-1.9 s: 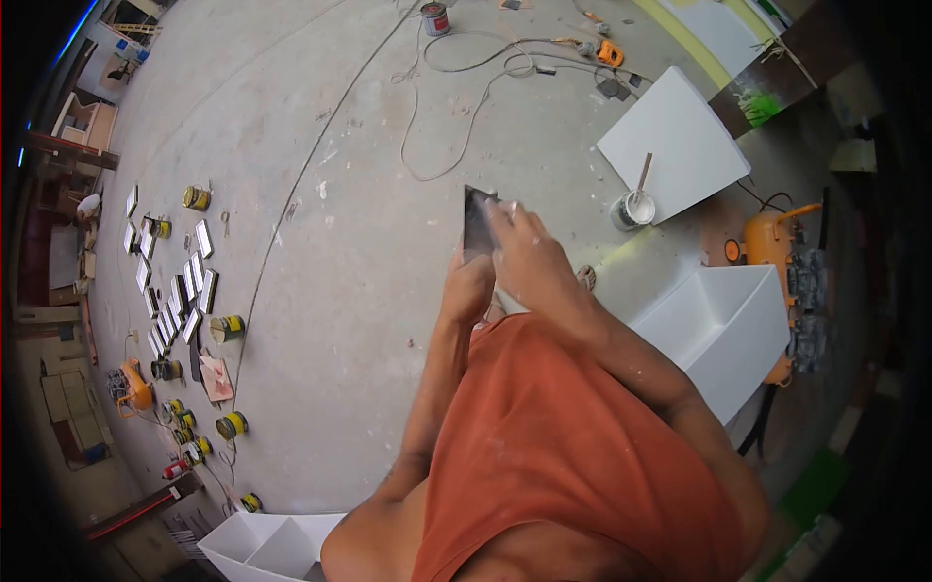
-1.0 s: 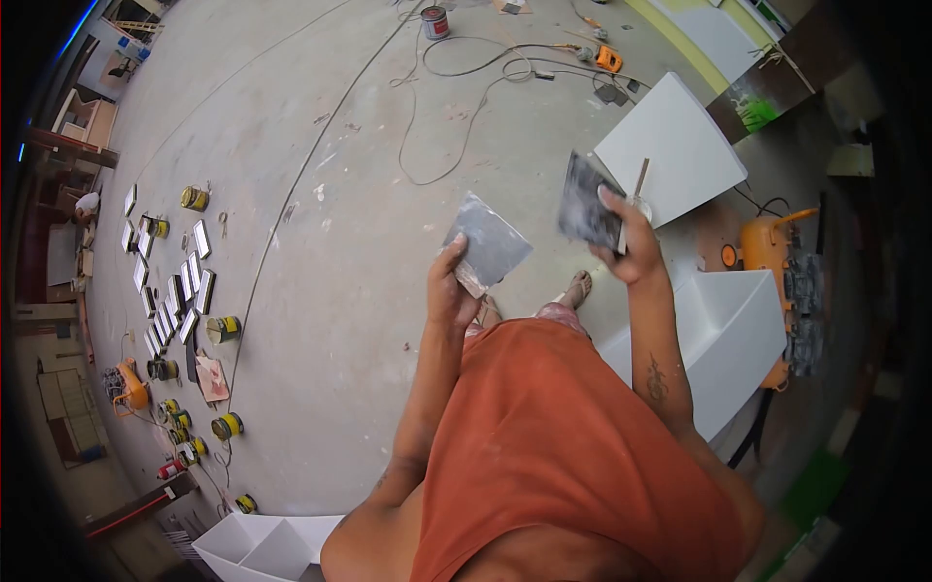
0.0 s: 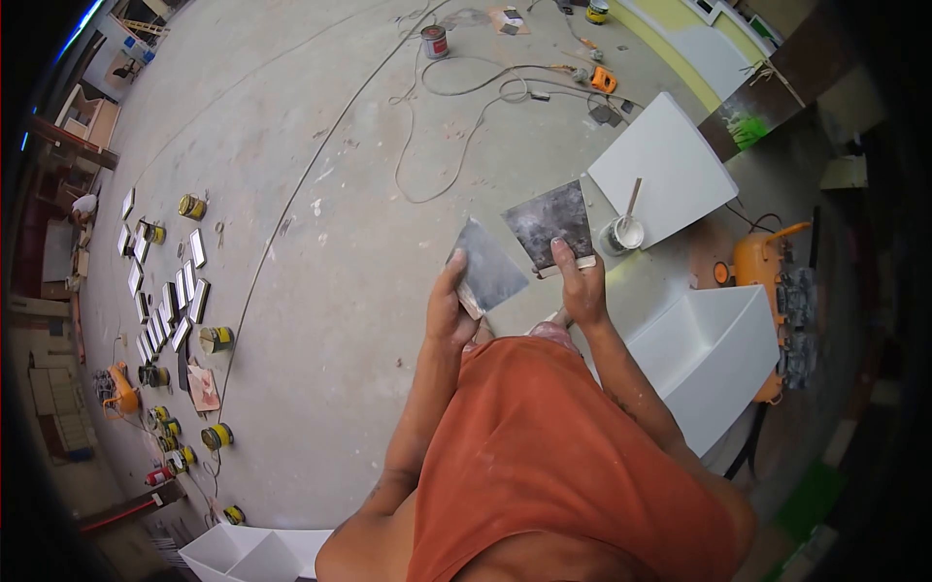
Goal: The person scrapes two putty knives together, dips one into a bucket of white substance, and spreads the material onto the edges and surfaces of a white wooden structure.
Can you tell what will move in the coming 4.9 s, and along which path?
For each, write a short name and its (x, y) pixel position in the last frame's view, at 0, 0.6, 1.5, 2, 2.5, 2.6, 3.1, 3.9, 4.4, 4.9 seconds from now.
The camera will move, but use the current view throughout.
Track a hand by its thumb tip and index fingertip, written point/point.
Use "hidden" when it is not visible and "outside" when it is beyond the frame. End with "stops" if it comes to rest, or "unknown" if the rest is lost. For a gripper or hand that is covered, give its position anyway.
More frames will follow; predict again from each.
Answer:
light gray metal putty knife: (485, 271) (501, 338) (536, 340) (601, 266) (634, 224) (642, 218) (631, 145) (627, 89) (620, 84) (600, 82)
dark metal putty knife: (552, 227) (544, 247) (548, 257) (589, 236) (663, 195) (677, 186) (685, 160) (657, 111) (661, 122) (670, 190)
left hand: (458, 244)/(481, 241) (512, 263)/(516, 238) (546, 266)/(539, 233) (559, 215)/(569, 226) (650, 185)/(650, 199) (662, 183)/(661, 198) (632, 120)/(639, 141) (638, 80)/(635, 87) (637, 86)/(637, 94) (613, 80)/(611, 88)
right hand: (561, 240)/(547, 240) (559, 244)/(537, 248) (552, 244)/(515, 247) (625, 240)/(592, 233) (678, 200)/(680, 194) (684, 210)/(692, 183) (694, 155)/(683, 156) (663, 112)/(656, 119) (662, 122)/(658, 128) (670, 192)/(674, 194)

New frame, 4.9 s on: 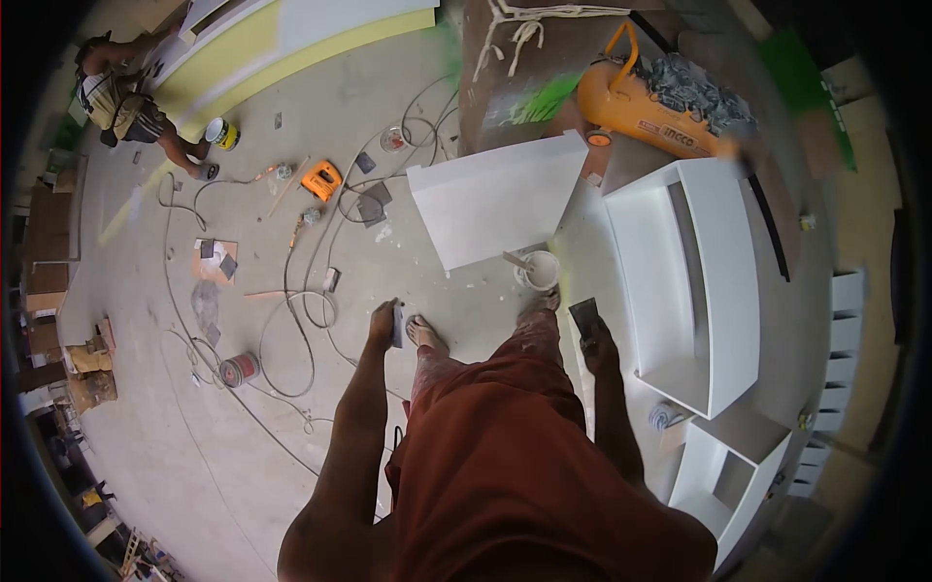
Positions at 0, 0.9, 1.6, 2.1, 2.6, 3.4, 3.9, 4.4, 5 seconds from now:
light gray metal putty knife: (398, 324) (550, 370) (622, 385) (628, 398) (635, 412) (635, 413) (630, 405) (634, 393) (632, 369)
dark metal putty knife: (585, 319) (560, 197) (570, 203) (573, 202) (582, 210) (599, 243) (608, 261) (602, 253) (565, 215)
left hand: (396, 301)/(405, 305) (536, 351)/(541, 345) (614, 385)/(612, 378) (633, 403)/(633, 396) (619, 413)/(618, 405) (625, 409)/(623, 403) (615, 403)/(615, 395) (612, 395)/(620, 388) (610, 367)/(617, 360)
right hand: (590, 325)/(591, 313) (546, 179)/(540, 149) (552, 190)/(540, 160) (557, 194)/(543, 168) (563, 200)/(546, 174) (579, 233)/(559, 209) (586, 252)/(567, 227) (580, 250)/(581, 249) (564, 204)/(561, 197)

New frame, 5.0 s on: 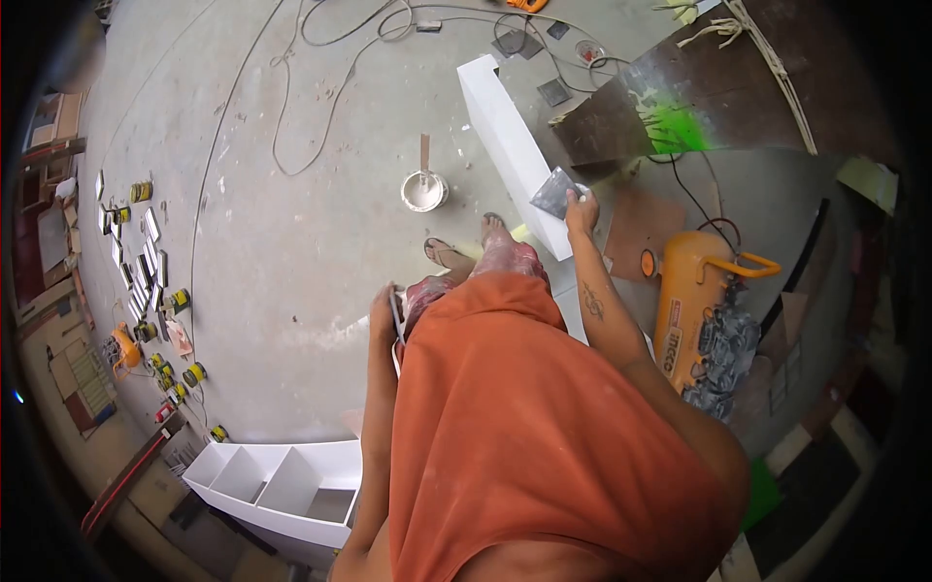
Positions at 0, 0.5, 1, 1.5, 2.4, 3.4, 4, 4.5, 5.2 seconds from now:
light gray metal putty knife: (398, 314) (383, 356) (443, 284) (378, 322) (392, 387) (392, 395) (386, 361) (421, 297) (464, 197)
dark metal putty knife: (556, 194) (546, 148) (471, 230) (558, 213) (490, 99) (476, 80) (463, 205) (447, 225) (472, 278)
left hand: (394, 284)/(405, 292) (372, 332)/(383, 334) (446, 229)/(456, 236) (372, 292)/(381, 300) (373, 366)/(383, 364) (372, 373)/(384, 371) (369, 335)/(380, 336) (425, 245)/(432, 256) (451, 161)/(460, 167)
right hand: (569, 189)/(576, 187) (558, 147)/(562, 142) (482, 224)/(481, 205) (569, 213)/(578, 207) (499, 98)/(513, 95) (488, 77)/(502, 76) (468, 192)/(468, 193) (457, 208)/(454, 205) (476, 228)/(485, 226)

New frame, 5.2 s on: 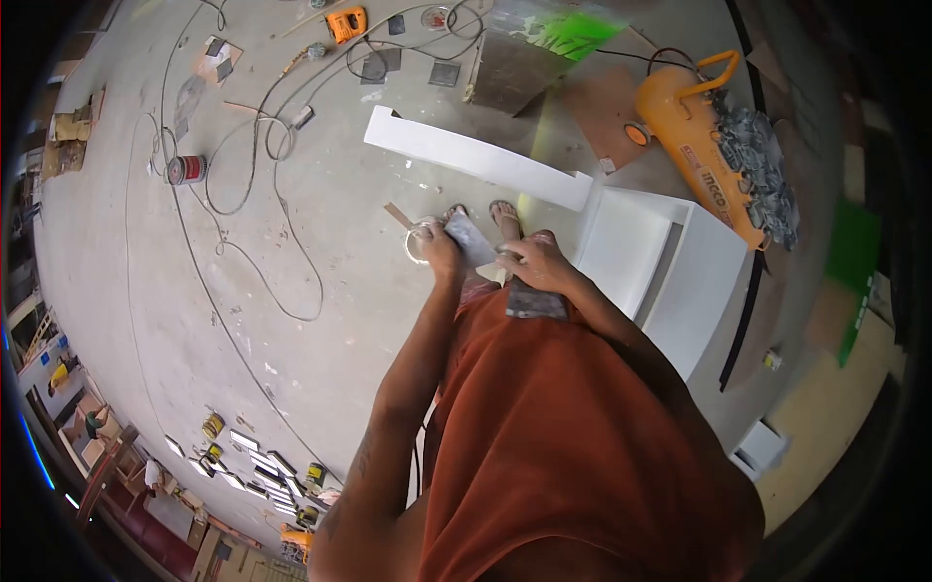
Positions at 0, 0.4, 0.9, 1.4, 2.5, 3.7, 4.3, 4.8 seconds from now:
light gray metal putty knife: (470, 242) (517, 249) (537, 258) (534, 243) (508, 313) (520, 311) (509, 311) (502, 314)
dark metal putty knife: (534, 300) (556, 302) (572, 304) (582, 277) (496, 270) (392, 260) (417, 247) (421, 249)
left hand: (433, 221)/(443, 218) (367, 155)/(364, 157) (356, 140)/(357, 142) (404, 236)/(415, 238) (499, 321)/(500, 314) (514, 316)/(523, 315) (508, 316)/(510, 313) (501, 320)/(504, 316)
right hand: (504, 261)/(507, 250) (551, 268)/(551, 276) (566, 277)/(565, 289) (569, 250)/(572, 263) (494, 266)/(490, 258) (400, 257)/(392, 258) (421, 246)/(422, 241) (426, 248)/(422, 244)

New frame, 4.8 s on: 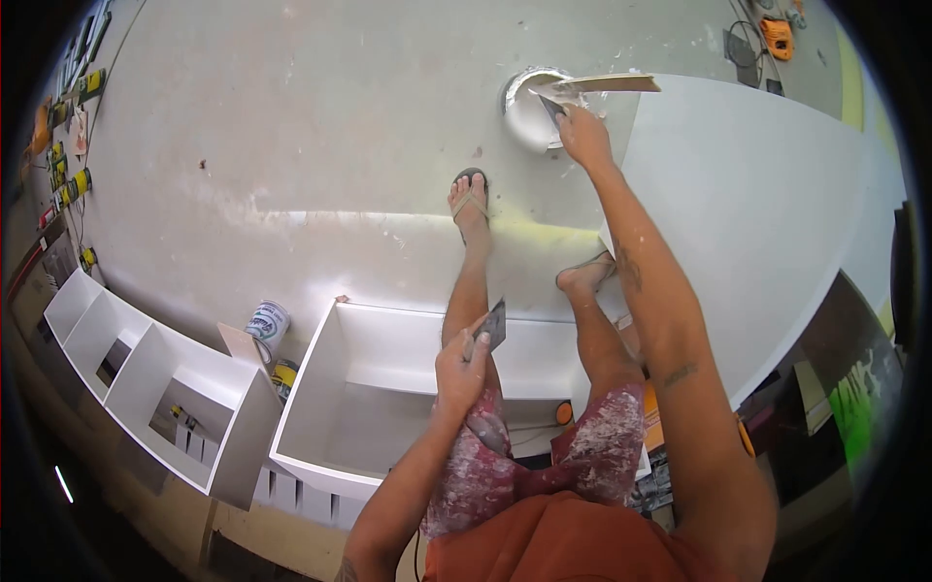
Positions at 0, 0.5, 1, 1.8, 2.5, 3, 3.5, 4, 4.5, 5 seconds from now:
light gray metal putty knife: (489, 327) (522, 147) (729, 525) hidden hidden hidden hidden hidden hidden hidden
dark metal putty knife: (552, 109) (612, 176) (837, 362) hidden hidden hidden hidden hidden hidden hidden
left hand: (481, 333)/(482, 327) (498, 134)/(507, 131) (729, 574)/(789, 416) unknown
right hand: (560, 120)/(560, 110) (614, 200)/(615, 176) (782, 412)/(801, 439) unknown

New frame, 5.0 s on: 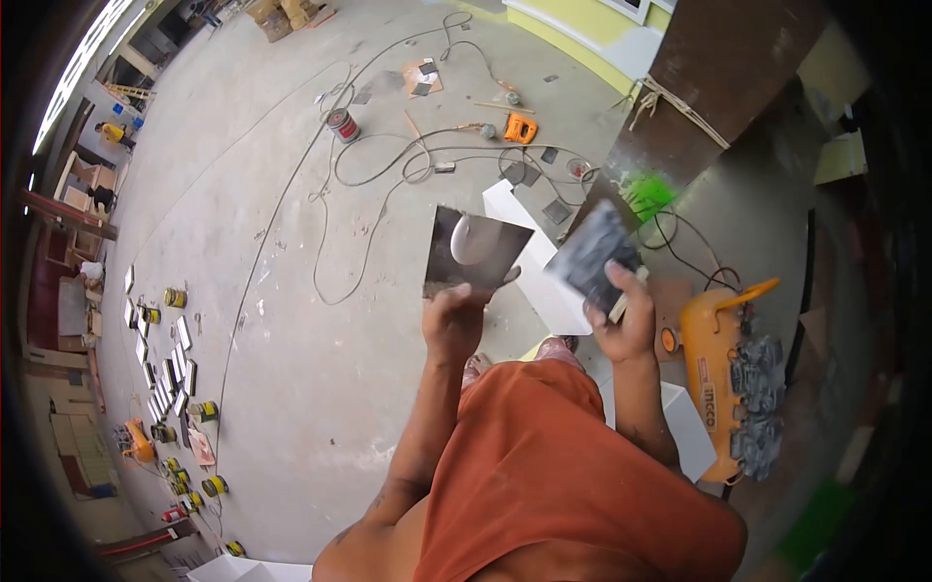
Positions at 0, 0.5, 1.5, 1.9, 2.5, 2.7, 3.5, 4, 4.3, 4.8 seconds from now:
light gray metal putty knife: (472, 253) (569, 231) (470, 274) (466, 273) (450, 272) (450, 271) (475, 275) (485, 280) (494, 297) (520, 350)
dark metal putty knife: (596, 258) (650, 240) (576, 312) (574, 300) (555, 287) (546, 292) (540, 288) (552, 279) (550, 288) (550, 262)
left hand: (454, 293)/(472, 257) (558, 247)/(580, 238) (462, 282)/(470, 273) (457, 281)/(466, 278) (442, 280)/(448, 276) (440, 280)/(445, 276) (458, 261)/(473, 265) (475, 268)/(488, 272) (479, 286)/(492, 286) (502, 351)/(509, 343)
right hand: (615, 264)/(605, 254) (656, 268)/(660, 239) (565, 321)/(583, 308) (564, 308)/(580, 292) (547, 296)/(560, 281) (540, 301)/(554, 287) (535, 304)/(546, 286) (553, 292)/(555, 274) (559, 301)/(554, 284) (563, 265)/(548, 256)

